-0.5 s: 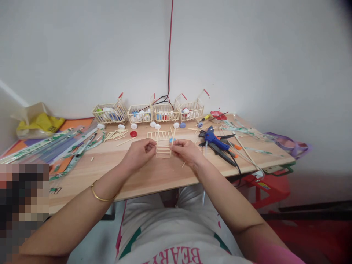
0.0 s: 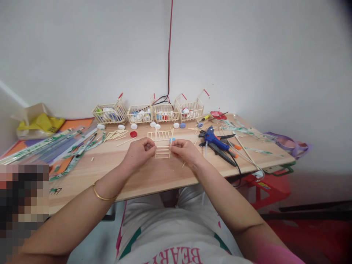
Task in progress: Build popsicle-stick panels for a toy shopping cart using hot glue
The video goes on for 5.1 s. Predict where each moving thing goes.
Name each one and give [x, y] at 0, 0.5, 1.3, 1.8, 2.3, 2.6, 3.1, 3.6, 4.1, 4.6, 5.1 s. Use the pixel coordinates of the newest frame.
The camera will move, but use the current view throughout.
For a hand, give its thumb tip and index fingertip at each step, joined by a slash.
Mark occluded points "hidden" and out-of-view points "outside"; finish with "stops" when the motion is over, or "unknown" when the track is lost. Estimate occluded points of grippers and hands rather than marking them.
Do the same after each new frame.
right hand: [168, 148]/[172, 149] [169, 148]/[171, 145] [170, 149]/[172, 146] [171, 148]/[173, 145] [171, 148]/[173, 143] [170, 149]/[173, 145] [170, 150]/[173, 145] [169, 149]/[172, 144] [167, 146]/[168, 140] [169, 144]/[169, 141] [172, 140]/[173, 140]

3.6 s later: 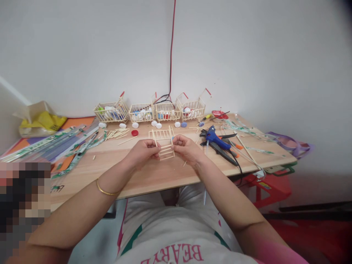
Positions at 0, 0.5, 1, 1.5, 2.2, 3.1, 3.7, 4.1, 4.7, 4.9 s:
left hand: [163, 150]/[161, 149] [162, 146]/[158, 146] [162, 146]/[158, 146] [162, 146]/[158, 146] [160, 145]/[157, 144] [164, 154]/[165, 147] [149, 136]/[147, 135] [144, 134]/[140, 139] [168, 152]/[171, 152] [185, 170]/[177, 177]
right hand: [171, 147]/[174, 143] [169, 145]/[170, 139] [170, 142]/[170, 139] [174, 139]/[175, 139] [189, 129]/[192, 131] [179, 135]/[184, 130] [177, 140]/[180, 135] [175, 146]/[177, 141] [217, 133]/[214, 143] [235, 135]/[233, 153]

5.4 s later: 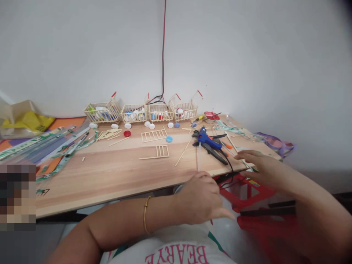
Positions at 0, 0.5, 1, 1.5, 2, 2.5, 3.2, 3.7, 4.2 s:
partly built wooden ladder panel with long rails: [158, 152] [158, 152] [156, 151] [156, 151] [159, 138] [169, 135] [168, 135] [165, 135] [167, 137]
left hand: [230, 214]/[221, 207] [152, 149]/[152, 133] [148, 160]/[149, 142] [148, 158]/[149, 142] [152, 147]/[151, 146] [161, 147]/[161, 145] [163, 149]/[163, 148] [160, 147]/[161, 145] [161, 150]/[162, 149]
right hand: [236, 166]/[238, 164] [186, 155]/[185, 156] [168, 159]/[162, 141] [168, 155]/[160, 139] [174, 146]/[170, 119] [168, 140]/[167, 136] [166, 140]/[167, 141] [171, 145]/[172, 148] [168, 144]/[169, 140]

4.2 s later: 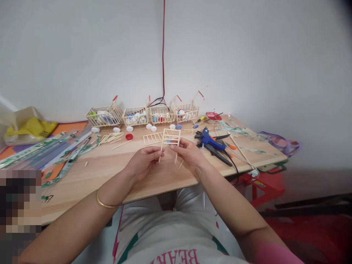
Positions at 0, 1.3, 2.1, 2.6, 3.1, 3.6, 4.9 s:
partly built wooden ladder panel with long rails: [171, 141] [170, 140] [167, 140] [168, 143] [168, 144] [159, 142] [162, 145]
left hand: [164, 153]/[164, 152] [165, 154]/[165, 154] [163, 151]/[162, 151] [160, 149]/[158, 144] [167, 161]/[160, 140] [154, 154]/[152, 135] [154, 155]/[153, 138]
right hand: [171, 147]/[172, 143] [168, 148]/[169, 144] [173, 152]/[175, 158] [167, 156]/[170, 162] [164, 158]/[166, 162] [192, 141]/[197, 154] [170, 172]/[171, 172]

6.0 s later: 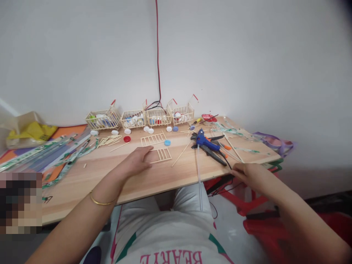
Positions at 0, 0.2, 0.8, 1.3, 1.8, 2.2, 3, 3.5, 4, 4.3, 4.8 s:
short wooden stick: hidden hidden hidden hidden [148, 147] [153, 147] [155, 155] stops
left hand: [149, 164]/[153, 147] [149, 164]/[153, 148] [126, 140]/[122, 145] [113, 145]/[113, 146] [151, 149]/[148, 143] [157, 149]/[151, 141] [149, 155]/[150, 145] [150, 163]/[152, 146] [150, 164]/[151, 147] [150, 163]/[152, 148] [150, 164]/[153, 151]
right hand: [232, 171]/[237, 177] [223, 161]/[217, 164] [212, 167]/[204, 164] [200, 161]/[196, 162] [189, 156]/[186, 159] [158, 154]/[154, 145] [157, 161]/[155, 150] [156, 162]/[154, 151] [157, 157]/[155, 150] [158, 149]/[154, 151] [161, 153]/[156, 157]

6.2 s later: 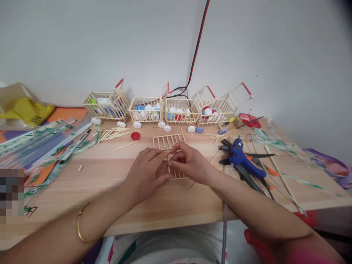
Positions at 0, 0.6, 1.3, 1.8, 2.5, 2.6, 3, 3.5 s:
partly built wooden ladder panel with long rails: [172, 170] [172, 172] [172, 174] [171, 174] [172, 171] [172, 170] [169, 170] [166, 175]
short wooden stick: [169, 166] [169, 171] [169, 174] [168, 173] stops
left hand: [171, 174]/[171, 155] [172, 180]/[171, 163] [169, 182]/[169, 164] [171, 183]/[169, 165] [169, 183]/[170, 169] [168, 182]/[170, 169] [167, 183]/[167, 159] [167, 177]/[164, 151]
right hand: [169, 164]/[172, 156] [170, 168]/[169, 170] [168, 173]/[172, 174] [169, 171]/[170, 172] [177, 160]/[176, 161] [178, 160]/[176, 161] [169, 169]/[173, 169] [170, 164]/[173, 167]

